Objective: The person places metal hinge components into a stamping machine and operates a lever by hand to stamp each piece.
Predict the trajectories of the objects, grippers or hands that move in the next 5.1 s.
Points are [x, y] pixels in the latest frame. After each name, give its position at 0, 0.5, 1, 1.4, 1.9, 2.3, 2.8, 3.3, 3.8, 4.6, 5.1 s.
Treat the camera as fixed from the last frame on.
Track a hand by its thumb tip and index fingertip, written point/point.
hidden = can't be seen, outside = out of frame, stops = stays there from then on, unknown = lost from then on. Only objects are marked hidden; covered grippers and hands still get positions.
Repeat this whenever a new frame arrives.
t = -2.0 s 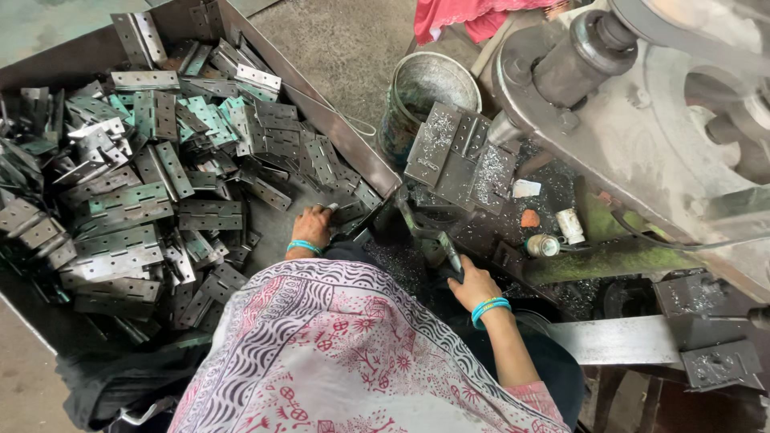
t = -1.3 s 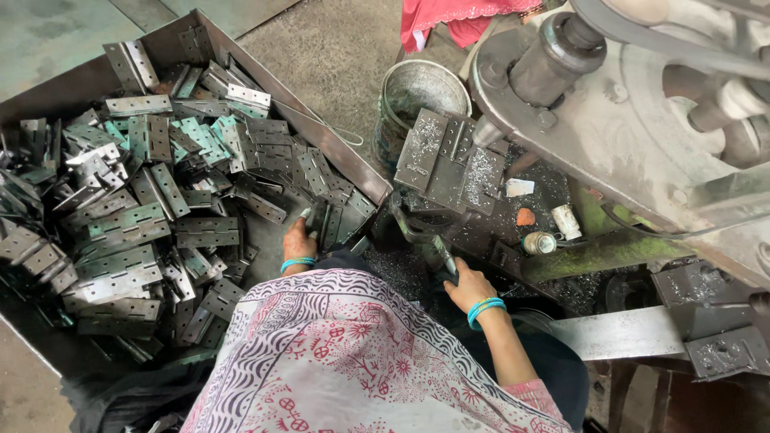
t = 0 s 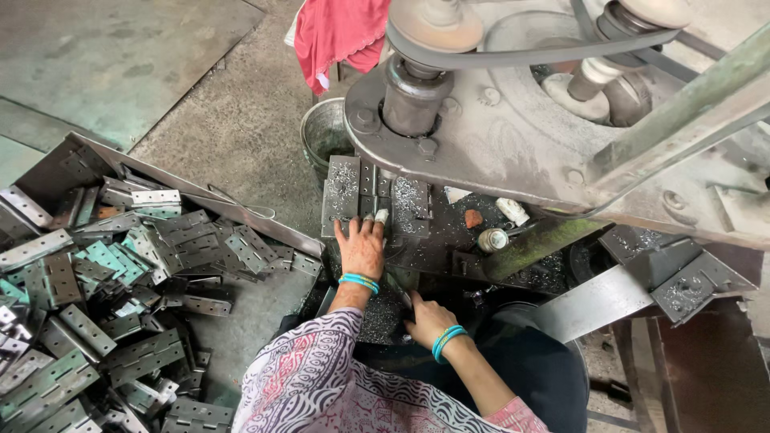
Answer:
metal lever handle: [402, 293] [399, 303] [403, 300] [404, 304] [403, 311] [405, 307] [404, 298] [402, 296] [403, 291] [402, 278] [408, 312]
steel hinge: [375, 195] [369, 192] [372, 192] [373, 192] [370, 184] [372, 181] [369, 182] [371, 247] [398, 234] [373, 212] [375, 203]
left hand: [375, 240]/[376, 223] [374, 230]/[369, 219] [373, 225]/[370, 214] [370, 220]/[371, 204] [374, 219]/[369, 209] [378, 213]/[372, 201] [375, 216]/[370, 204] [373, 261]/[370, 244] [371, 232]/[366, 218] [382, 236]/[372, 224] [374, 233]/[371, 225]
right hand: [408, 325]/[414, 292] [404, 337]/[411, 303] [412, 333]/[417, 300] [412, 339]/[418, 305] [405, 339]/[414, 307] [411, 339]/[417, 308] [411, 330]/[418, 300] [409, 326]/[415, 296] [414, 267]/[428, 240] [401, 300]/[402, 270] [408, 341]/[416, 311]

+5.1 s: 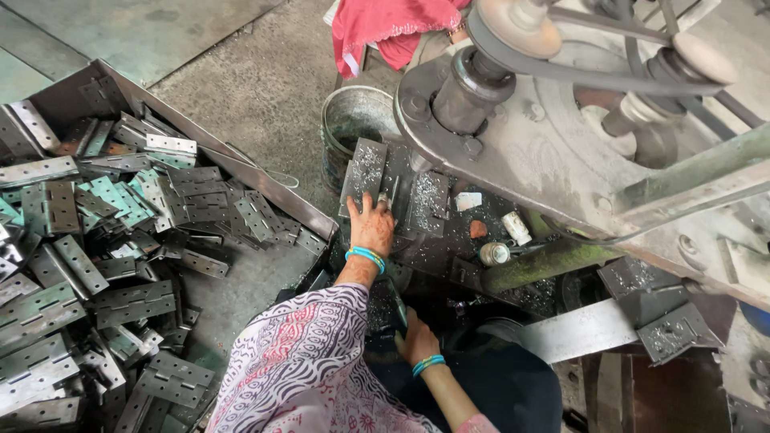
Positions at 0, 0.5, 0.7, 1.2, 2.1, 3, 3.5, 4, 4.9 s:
metal lever handle: [398, 306] [393, 303] [397, 301] [397, 300] [400, 294] [404, 293] [407, 292] [404, 278] [401, 283]
steel hinge: [392, 192] [387, 178] [391, 176] [390, 172] [391, 169] [393, 162] [392, 163] [398, 166] hidden
steel hinge: hidden hidden hidden hidden hidden hidden hidden [200, 241] [392, 198]
left hand: [386, 221]/[383, 213] [385, 204]/[381, 196] [384, 204]/[382, 196] [384, 203]/[383, 192] [389, 208]/[382, 198] [394, 198]/[388, 186] [376, 199]/[372, 187] [235, 256]/[236, 252] [397, 225]/[411, 214]
right hand: [396, 333]/[408, 305] [388, 327]/[402, 300] [397, 331]/[408, 298] [398, 326]/[408, 299] [402, 324]/[411, 295] [405, 319]/[415, 294] [403, 318]/[413, 291] [408, 309]/[415, 284] [405, 314]/[412, 290]

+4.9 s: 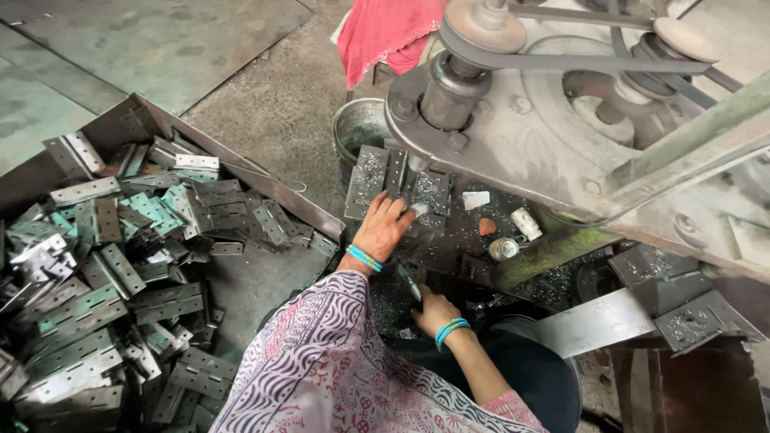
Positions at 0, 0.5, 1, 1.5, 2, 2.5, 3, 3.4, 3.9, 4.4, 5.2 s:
metal lever handle: [410, 284] [410, 285] [410, 286] [410, 286] [410, 284] [411, 304] [413, 295] [418, 297] [418, 287] [414, 286] [411, 289]
steel hinge: [393, 200] [391, 199] [392, 197] [391, 186] [393, 180] [396, 180] [394, 176] [405, 170] [398, 168] [395, 174] [393, 178]
left hand: [399, 225]/[412, 214] [391, 232]/[390, 217] [396, 248]/[392, 234] [392, 226]/[390, 217] [399, 224]/[393, 216] [399, 223]/[395, 214] [397, 213]/[395, 207] [407, 214]/[404, 205] [403, 209]/[397, 201] [402, 213]/[394, 198] [394, 216]/[391, 206]

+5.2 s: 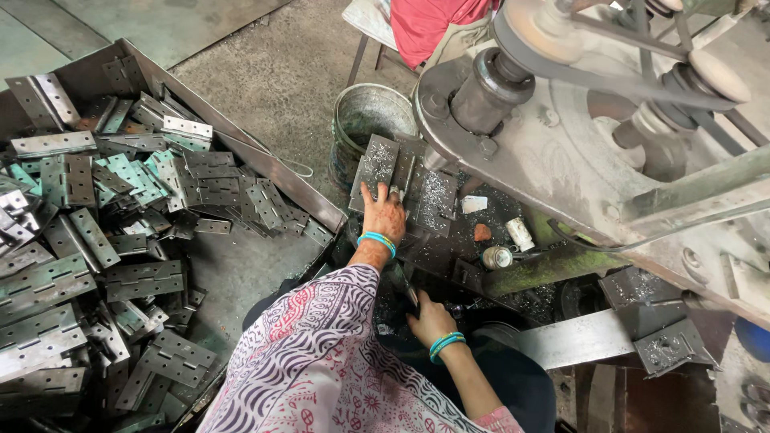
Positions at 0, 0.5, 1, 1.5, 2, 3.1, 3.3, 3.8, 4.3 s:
metal lever handle: [408, 290] [407, 293] [400, 303] [405, 293] [405, 310] [382, 261] [386, 257] [397, 258] [369, 263]
steel hinge: [404, 174] [405, 174] [403, 169] [405, 166] [406, 176] [409, 192] stops
left hand: [400, 214]/[397, 203] [399, 211]/[396, 200] [400, 214]/[396, 198] [399, 205]/[397, 192] [400, 205]/[396, 190] outside outside/[623, 393] [508, 385]/[534, 337] [492, 310]/[516, 276]
right hand: [409, 316]/[419, 296] [407, 319]/[417, 296] [396, 324]/[408, 302] [405, 322]/[416, 298] [398, 334]/[412, 308] [387, 288]/[392, 269] [389, 289]/[395, 264] [397, 294]/[404, 264] [367, 291]/[375, 268]

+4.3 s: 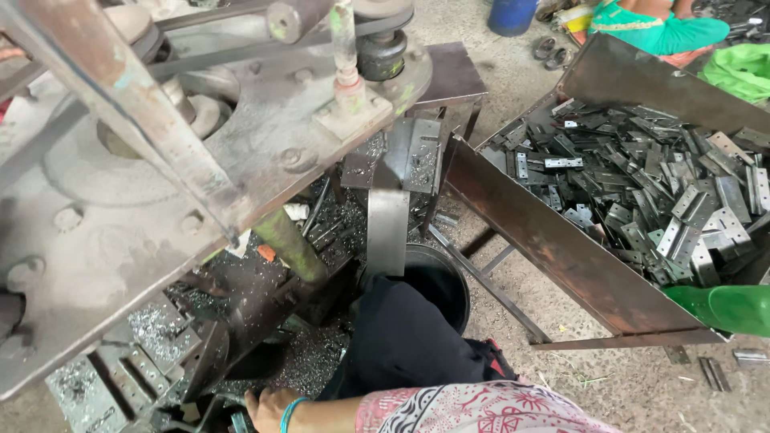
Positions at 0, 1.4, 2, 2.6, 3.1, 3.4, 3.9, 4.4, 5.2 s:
metal lever handle: [235, 403] [244, 400] [262, 387] [259, 389] [255, 389] [255, 389] [250, 385] [287, 376] [287, 385]
steel hinge: [136, 374] [121, 391] [173, 347] [174, 365] [219, 343] [197, 353] [192, 345] [183, 332] [179, 326]
left hand: [285, 369]/[259, 334] outside [196, 389]/[172, 372] [182, 392]/[162, 375] [175, 376]/[167, 358] [178, 377]/[144, 367] [202, 372]/[177, 358] [195, 366]/[188, 358] [184, 359]/[170, 345]
right hand: [261, 417]/[250, 392] [284, 411]/[262, 381] [305, 404]/[279, 367] [296, 410]/[278, 370] [224, 333]/[223, 319] [229, 356]/[198, 347] [244, 389]/[224, 369] [315, 402]/[294, 367] [305, 410]/[291, 377]

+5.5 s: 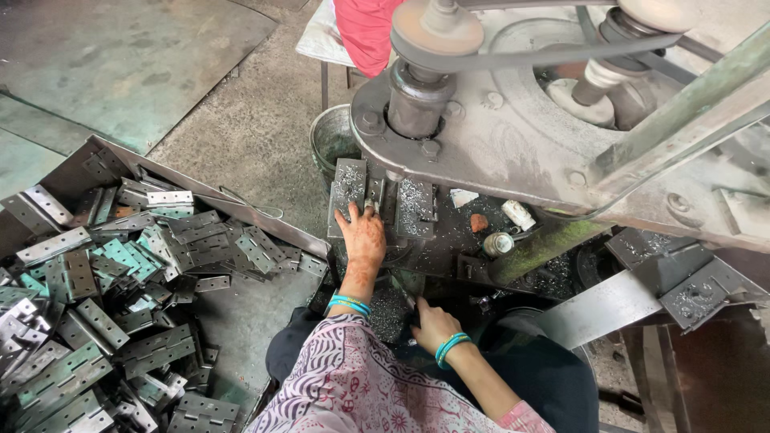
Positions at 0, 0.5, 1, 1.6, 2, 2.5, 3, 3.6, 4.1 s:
metal lever handle: [408, 300] [408, 313] [407, 316] [407, 306] [411, 312] [408, 291] stops
steel hinge: [379, 198] [380, 196] [380, 189] [377, 185] [374, 179] [380, 182] stops
steel hinge: hidden hidden hidden hidden hidden [202, 301] [189, 284] [203, 303] [340, 225]
left hand: [375, 230]/[373, 220] [378, 223]/[374, 215] [377, 217]/[375, 202] [379, 219]/[375, 207] [376, 224]/[369, 211] [241, 313]/[241, 301] [202, 310]/[205, 295] [220, 314]/[226, 304] [333, 232]/[325, 212]
right hand: [415, 330]/[422, 303] [409, 340]/[419, 311] [406, 344]/[416, 311] [412, 334]/[418, 304] [410, 336]/[418, 308] [412, 319]/[416, 292] [413, 321]/[416, 290] [414, 324]/[419, 294] [412, 328]/[420, 300]

